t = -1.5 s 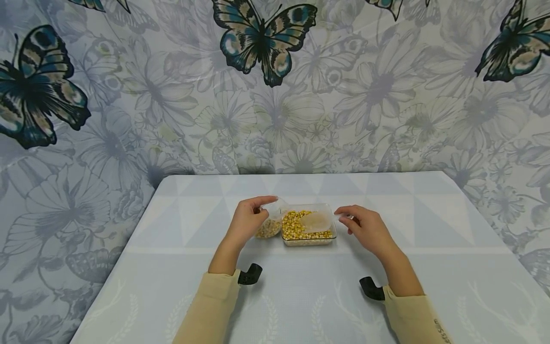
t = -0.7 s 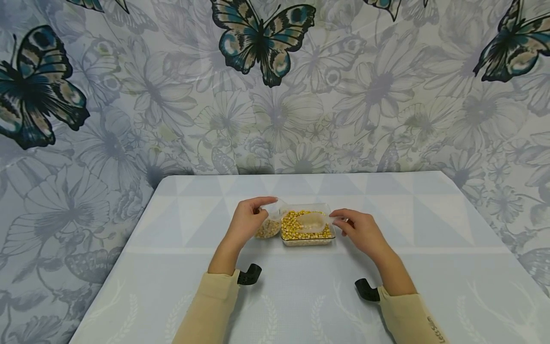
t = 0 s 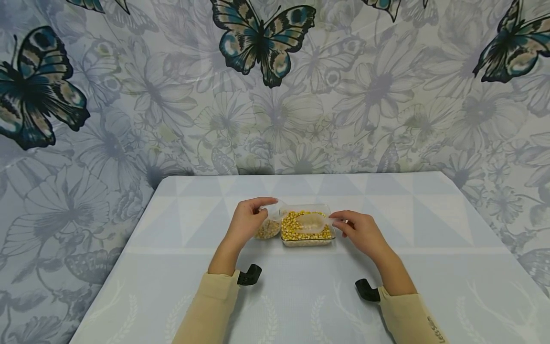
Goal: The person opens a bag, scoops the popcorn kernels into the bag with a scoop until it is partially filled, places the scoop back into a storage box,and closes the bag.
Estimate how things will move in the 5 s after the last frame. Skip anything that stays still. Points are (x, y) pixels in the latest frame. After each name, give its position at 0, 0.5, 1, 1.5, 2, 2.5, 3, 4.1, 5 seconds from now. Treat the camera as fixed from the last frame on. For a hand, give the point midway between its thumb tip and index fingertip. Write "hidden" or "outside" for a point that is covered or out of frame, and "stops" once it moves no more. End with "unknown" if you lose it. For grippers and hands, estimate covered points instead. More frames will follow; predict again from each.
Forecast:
translucent plastic scoop: (311, 224) (310, 223) (310, 222) (309, 220) (310, 219) (312, 215) (316, 210) (315, 205) (309, 208)
right hand: (332, 223) (333, 223) (336, 221) (338, 219) (340, 218) (343, 215) (346, 211) (348, 207) (340, 209)

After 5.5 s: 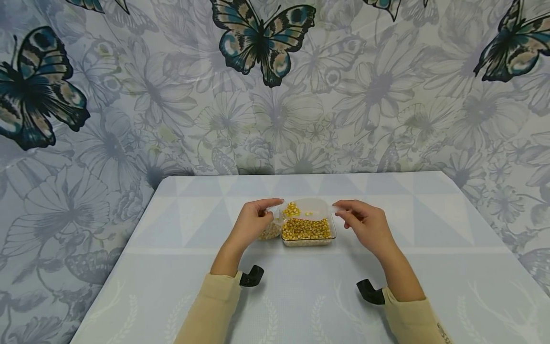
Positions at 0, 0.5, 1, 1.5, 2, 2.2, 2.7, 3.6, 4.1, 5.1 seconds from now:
translucent plastic scoop: (307, 209) (304, 210) (304, 211) (305, 210) (305, 210) (305, 211) (306, 209) (315, 206) (322, 207) (325, 214)
right hand: (338, 210) (334, 211) (334, 210) (333, 208) (331, 210) (332, 209) (335, 210) (346, 207) (352, 206) (349, 211)

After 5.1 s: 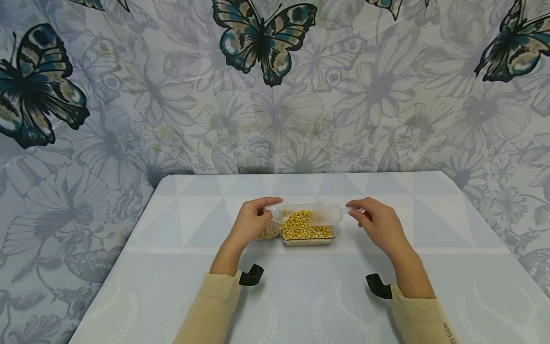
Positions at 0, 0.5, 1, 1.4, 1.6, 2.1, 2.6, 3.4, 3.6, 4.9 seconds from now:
translucent plastic scoop: (325, 214) (319, 216) (315, 219) (314, 220) (314, 220) (311, 221) (310, 221) (309, 220) (309, 220) (315, 210)
right hand: (349, 211) (343, 214) (336, 218) (334, 220) (334, 220) (330, 222) (330, 222) (334, 220) (335, 220) (344, 212)

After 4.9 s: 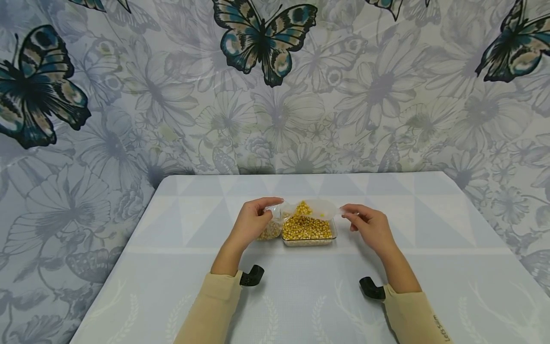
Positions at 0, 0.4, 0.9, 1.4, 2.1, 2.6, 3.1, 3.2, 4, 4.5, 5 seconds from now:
translucent plastic scoop: (315, 210) (320, 205) (323, 201) (318, 202) (307, 208) (304, 211) (304, 211) (304, 211) (305, 211) (308, 212) (322, 208)
right hand: (344, 212) (349, 209) (352, 205) (349, 206) (338, 210) (332, 212) (331, 212) (331, 211) (334, 211) (337, 213) (352, 209)

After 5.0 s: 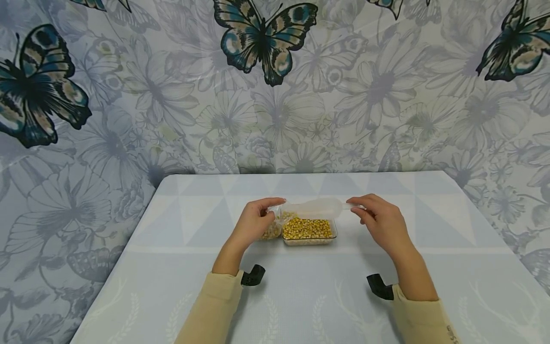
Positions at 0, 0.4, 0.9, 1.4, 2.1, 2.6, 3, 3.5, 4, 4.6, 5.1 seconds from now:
translucent plastic scoop: (322, 207) (328, 210) (331, 214) (331, 218) (323, 221) (319, 222) (315, 222) stops
right hand: (352, 208) (357, 208) (356, 210) (352, 213) (340, 220) (336, 222) (332, 223) (333, 223) (334, 221) (336, 219) (340, 217)

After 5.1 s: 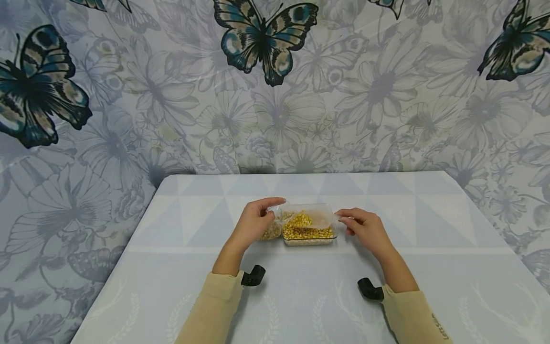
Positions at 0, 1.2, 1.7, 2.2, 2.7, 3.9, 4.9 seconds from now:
translucent plastic scoop: (315, 220) (319, 203) (313, 203) (308, 207) (305, 208) (309, 207) (317, 206)
right hand: (340, 217) (348, 205) (343, 205) (338, 207) (334, 208) (336, 207) (347, 204)

